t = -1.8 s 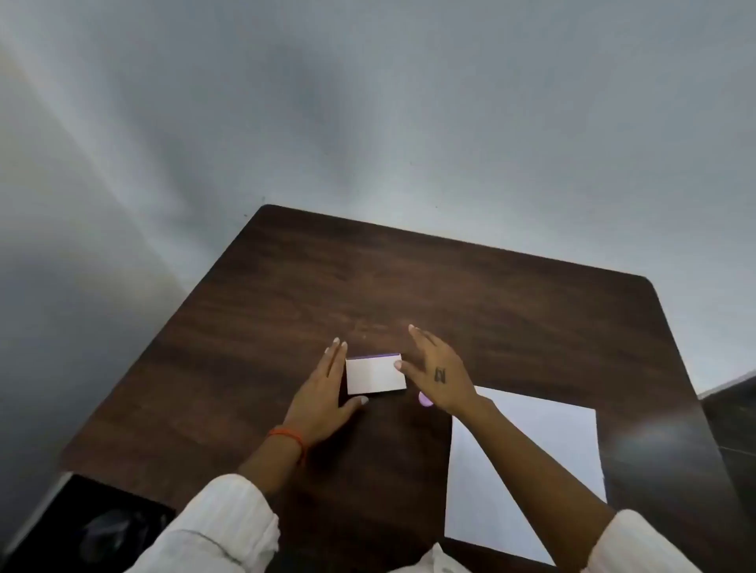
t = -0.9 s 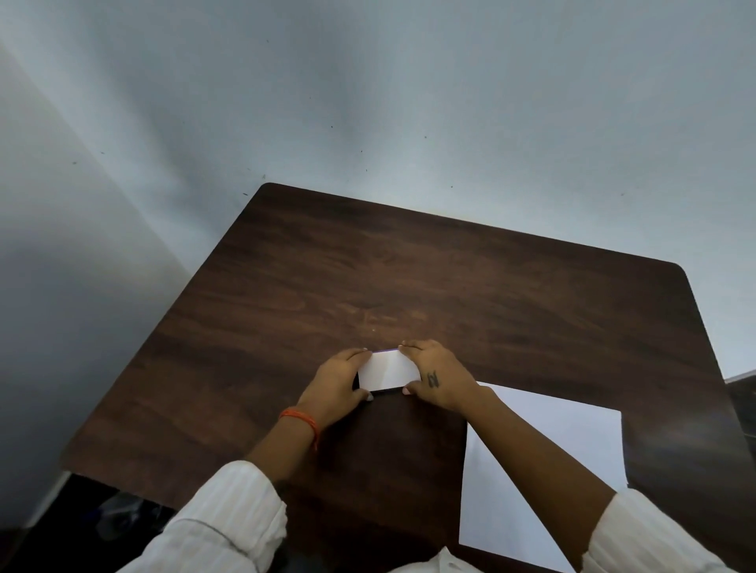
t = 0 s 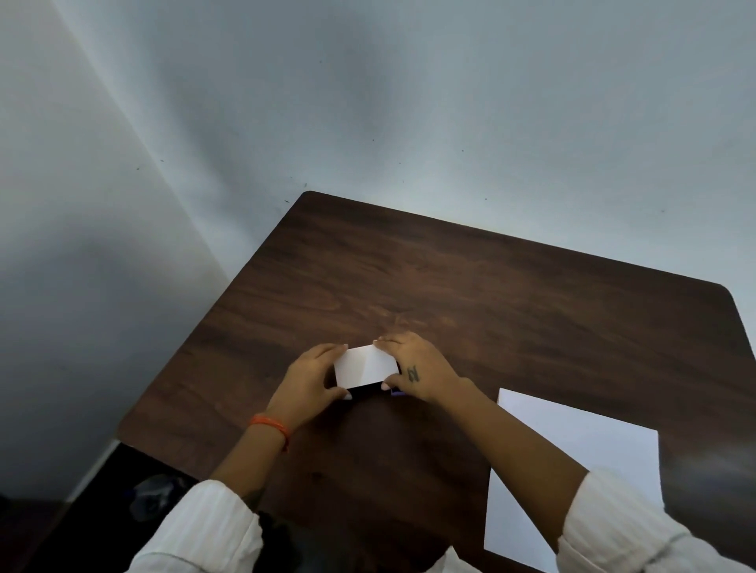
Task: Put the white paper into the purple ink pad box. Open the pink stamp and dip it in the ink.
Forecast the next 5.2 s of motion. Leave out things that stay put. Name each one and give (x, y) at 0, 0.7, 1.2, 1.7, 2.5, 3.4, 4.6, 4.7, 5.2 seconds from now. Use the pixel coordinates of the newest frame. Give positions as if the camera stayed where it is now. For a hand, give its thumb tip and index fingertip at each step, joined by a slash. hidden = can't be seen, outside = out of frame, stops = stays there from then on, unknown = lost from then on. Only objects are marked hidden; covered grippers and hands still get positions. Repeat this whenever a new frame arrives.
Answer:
white rectangular ink pad lid: (366, 366) (349, 383) (334, 386) stops
small pink stamp: (472, 403) (472, 403) (472, 403) (478, 399) (484, 403) (487, 405) (495, 405) (483, 400) (407, 376)
round pink stamp cap: hidden hidden hidden hidden (467, 403) (466, 405) (455, 427) stops
left hand: (350, 392)/(344, 340) (346, 402)/(336, 348) (458, 409)/(452, 352) (468, 408)/(473, 389) (476, 414)/(472, 390) (477, 417)/(471, 398) (435, 413)/(427, 379) (415, 399)/(400, 358) (404, 396)/(390, 344)
right hand: (382, 382)/(376, 335) (367, 395)/(358, 344) (463, 379)/(479, 342) (466, 393)/(468, 396) (477, 401)/(474, 391) (479, 397)/(481, 388) (489, 402)/(492, 391) (475, 402)/(478, 387) (413, 374)/(402, 361)

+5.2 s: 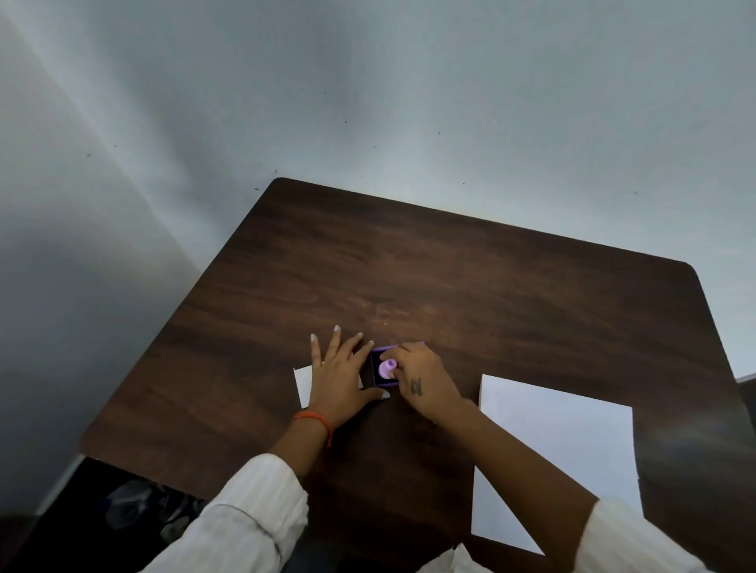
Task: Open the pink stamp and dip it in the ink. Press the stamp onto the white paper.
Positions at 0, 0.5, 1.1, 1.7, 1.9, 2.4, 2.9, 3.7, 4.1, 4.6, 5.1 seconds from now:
small pink stamp: (389, 369) (385, 370) (385, 355) (379, 360) (383, 354) (382, 370) (384, 366) (379, 361) (391, 347) (492, 374) (524, 389)
left hand: (387, 388)/(371, 336) (390, 384)/(374, 335) (391, 385)/(378, 338) (389, 384)/(376, 336) (391, 385)/(378, 337) (389, 384)/(374, 336) (391, 384)/(376, 336) (387, 384)/(376, 337) (391, 389)/(376, 340) (403, 382)/(382, 328) (493, 426)/(489, 371)
right hand: (395, 365)/(383, 353) (388, 379)/(379, 358) (390, 350)/(388, 355) (382, 370)/(377, 349) (392, 349)/(391, 353) (385, 373)/(377, 354) (390, 365)/(383, 357) (381, 380)/(376, 344) (393, 346)/(391, 354) (489, 376)/(486, 365) (515, 380)/(520, 378)

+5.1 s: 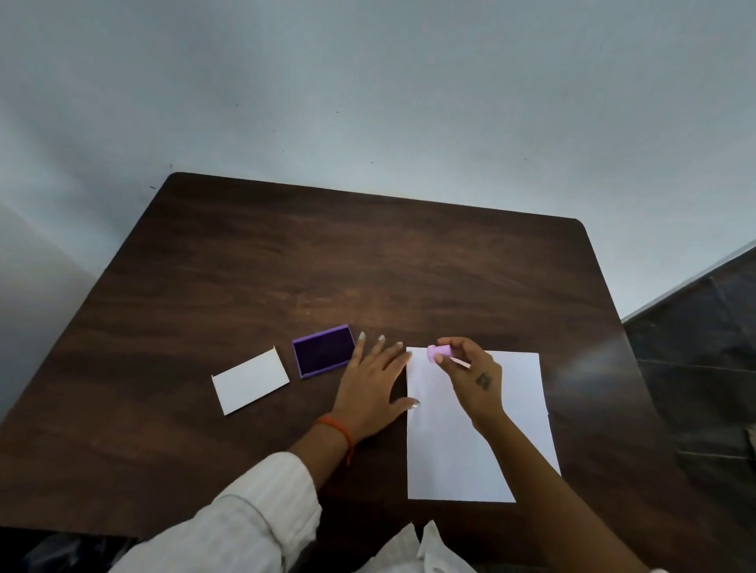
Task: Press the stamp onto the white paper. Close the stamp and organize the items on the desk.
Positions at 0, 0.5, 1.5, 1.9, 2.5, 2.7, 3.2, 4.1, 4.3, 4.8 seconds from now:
small pink stamp: (439, 353) (422, 353) (413, 358) (413, 357) (439, 336) (458, 344) (446, 378) (401, 391) (395, 391) (392, 393)
left hand: (419, 394)/(411, 343) (415, 399)/(407, 344) (417, 397)/(403, 341) (417, 398)/(403, 341) (418, 400)/(402, 340) (417, 396)/(401, 340) (373, 408)/(362, 360) (381, 401)/(379, 379) stops
right hand: (433, 347)/(438, 345) (419, 353)/(424, 345) (410, 360)/(413, 344) (417, 371)/(415, 354) (433, 332)/(436, 329) (455, 344)/(450, 341) (446, 381)/(437, 373) (394, 389)/(397, 377) (387, 387)/(392, 377) (380, 392)/(383, 383)

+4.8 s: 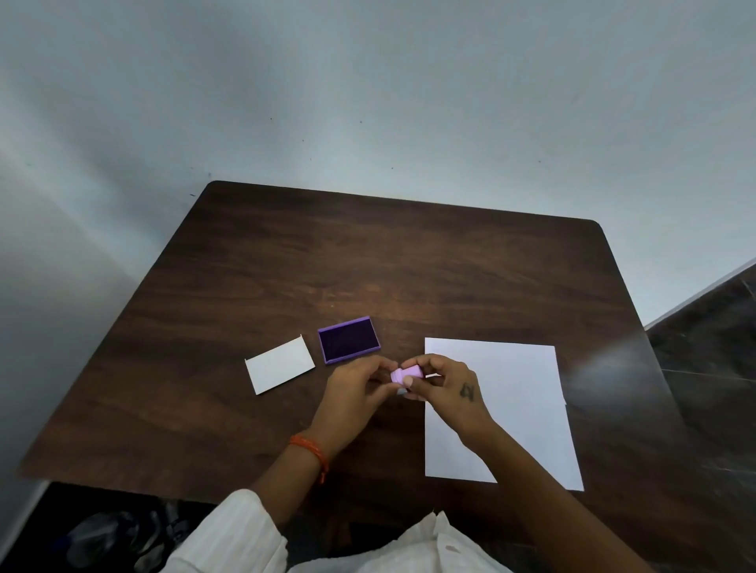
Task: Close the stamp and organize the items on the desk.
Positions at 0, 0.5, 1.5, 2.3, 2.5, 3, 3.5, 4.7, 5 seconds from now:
small pink stamp: (411, 375) (404, 377) (404, 380) (404, 376) (403, 375) (406, 373) (398, 366) (394, 372) (394, 372)
left hand: (400, 384)/(400, 365) (398, 384)/(396, 367) (401, 388)/(399, 370) (397, 386)/(397, 368) (397, 386)/(397, 369) (399, 383)/(398, 368) (387, 383)/(379, 348) (273, 391)/(249, 349) (274, 385)/(256, 345)
right hand: (400, 373)/(403, 365) (403, 372)/(402, 362) (405, 372)/(405, 372) (401, 372)/(401, 371) (397, 374)/(401, 364) (392, 376)/(398, 365) (396, 349)/(393, 368) (296, 374)/(285, 330) (305, 365)/(290, 327)

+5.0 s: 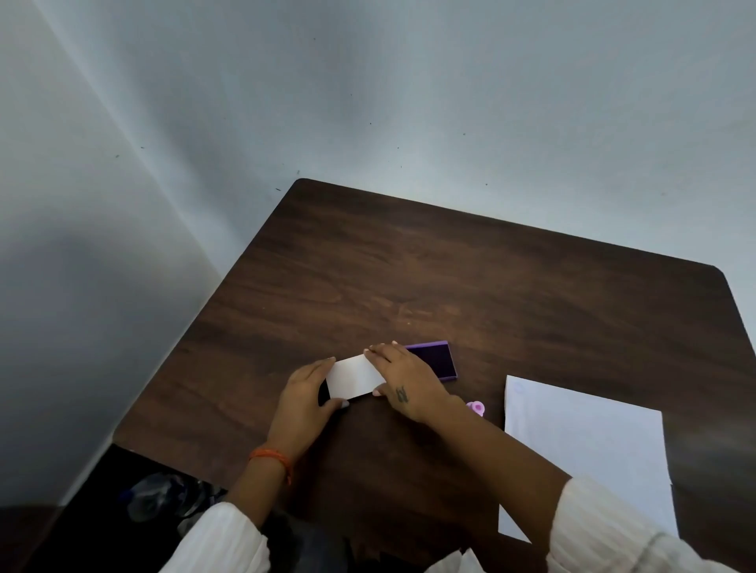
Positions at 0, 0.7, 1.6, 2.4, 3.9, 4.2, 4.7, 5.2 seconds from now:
white rectangular ink pad lid: (357, 377) (429, 363) (429, 364) (426, 365) stops
left hand: (345, 398)/(331, 354) (414, 381)/(402, 337) (413, 382)/(401, 340) (412, 380)/(402, 344) (408, 384)/(393, 339) (408, 381)/(398, 347) (406, 388)/(383, 338) (410, 386)/(388, 339)
right hand: (378, 383)/(366, 341) (443, 376)/(440, 336) (442, 376)/(439, 336) (441, 377)/(434, 346) (439, 380)/(432, 341) (440, 378)/(434, 348) (439, 381)/(431, 348) (440, 377)/(434, 336)

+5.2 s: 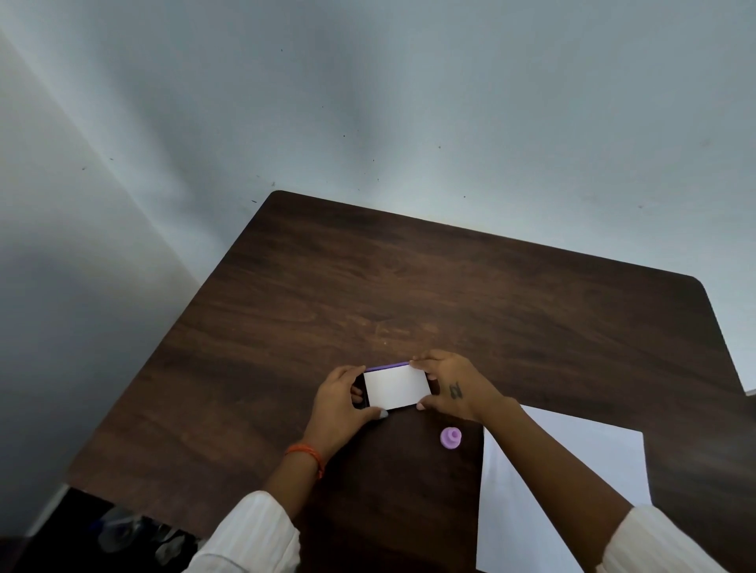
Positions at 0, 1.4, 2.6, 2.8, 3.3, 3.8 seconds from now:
left hand: (385, 412)/(363, 361) (385, 415)/(363, 365) (382, 415)/(360, 362) (383, 414)/(362, 363) (384, 413)/(364, 366) (379, 374)/(355, 333)
right hand: (417, 401)/(412, 356) (419, 405)/(411, 366) (417, 406)/(416, 351) (416, 405)/(418, 348) (417, 403)/(414, 350) (417, 366)/(426, 326)

